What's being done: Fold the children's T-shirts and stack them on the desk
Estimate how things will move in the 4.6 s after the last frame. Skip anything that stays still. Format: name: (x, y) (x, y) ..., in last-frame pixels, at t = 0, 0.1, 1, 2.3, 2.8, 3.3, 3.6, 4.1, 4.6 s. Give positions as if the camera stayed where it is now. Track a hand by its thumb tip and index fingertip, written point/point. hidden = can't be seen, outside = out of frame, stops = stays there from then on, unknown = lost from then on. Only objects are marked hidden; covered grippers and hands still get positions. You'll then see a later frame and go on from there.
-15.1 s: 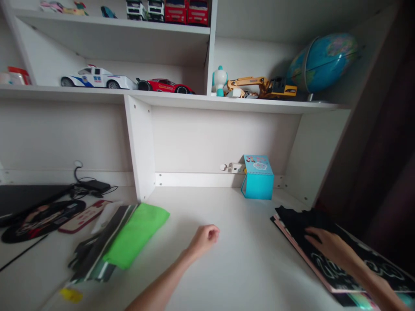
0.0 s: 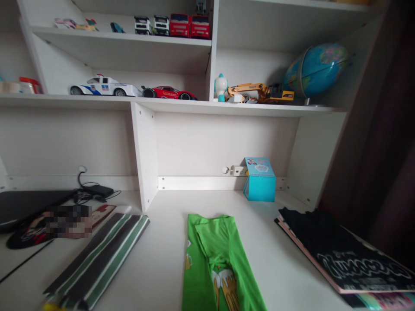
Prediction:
bright green T-shirt: hidden (222, 270) (213, 245) (235, 247) (237, 248) (310, 238) (360, 235) (352, 244) (330, 246)

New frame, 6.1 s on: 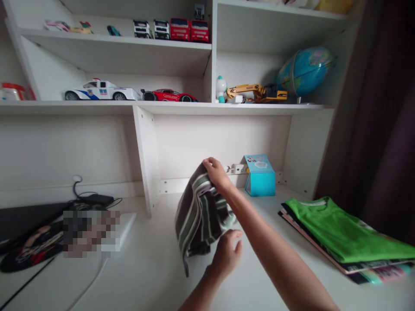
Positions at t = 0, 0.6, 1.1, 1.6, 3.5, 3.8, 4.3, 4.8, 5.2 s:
gray and green striped T-shirt: (202, 214) (262, 237) (271, 244) (256, 248) (227, 244) (189, 243) (183, 249) (199, 237) (223, 237)
left hand: (240, 243)/(243, 241) (204, 207)/(192, 194) (227, 266)/(239, 258) (210, 203)/(207, 208) (243, 218)/(245, 214) (151, 264)/(155, 262) (197, 216)/(191, 215) (162, 203)/(161, 205) (193, 211)/(193, 208)
right hand: (203, 160)/(204, 166) (292, 215)/(282, 206) (317, 260)/(309, 240) (279, 202)/(281, 203) (252, 273)/(250, 264) (224, 277)/(219, 272) (221, 222)/(224, 224) (251, 192)/(250, 192) (250, 212)/(254, 213)

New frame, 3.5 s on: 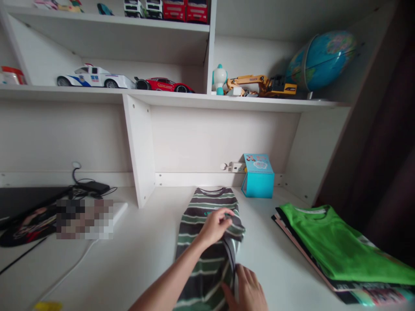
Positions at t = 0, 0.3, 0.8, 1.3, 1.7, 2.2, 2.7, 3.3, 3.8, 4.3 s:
gray and green striped T-shirt: (207, 246) (172, 240) (164, 245) (183, 236) (207, 237) (200, 241) (199, 247) (201, 247) (204, 245) (204, 241)
left hand: (226, 222)/(230, 217) (128, 257)/(135, 255) (183, 214)/(178, 211) (151, 196)/(151, 199) (181, 208)/(182, 205) (159, 217)/(171, 213) (162, 256)/(173, 234) (190, 231)/(187, 217) (187, 219)/(182, 208) (183, 219)/(178, 208)
right hand: (230, 278)/(229, 269) (200, 279)/(195, 273) (207, 222)/(211, 224) (243, 194)/(243, 193) (240, 214)/(244, 216) (251, 248)/(245, 246) (256, 257)/(252, 252) (221, 235)/(226, 220) (230, 233)/(235, 219) (235, 215)/(240, 208)

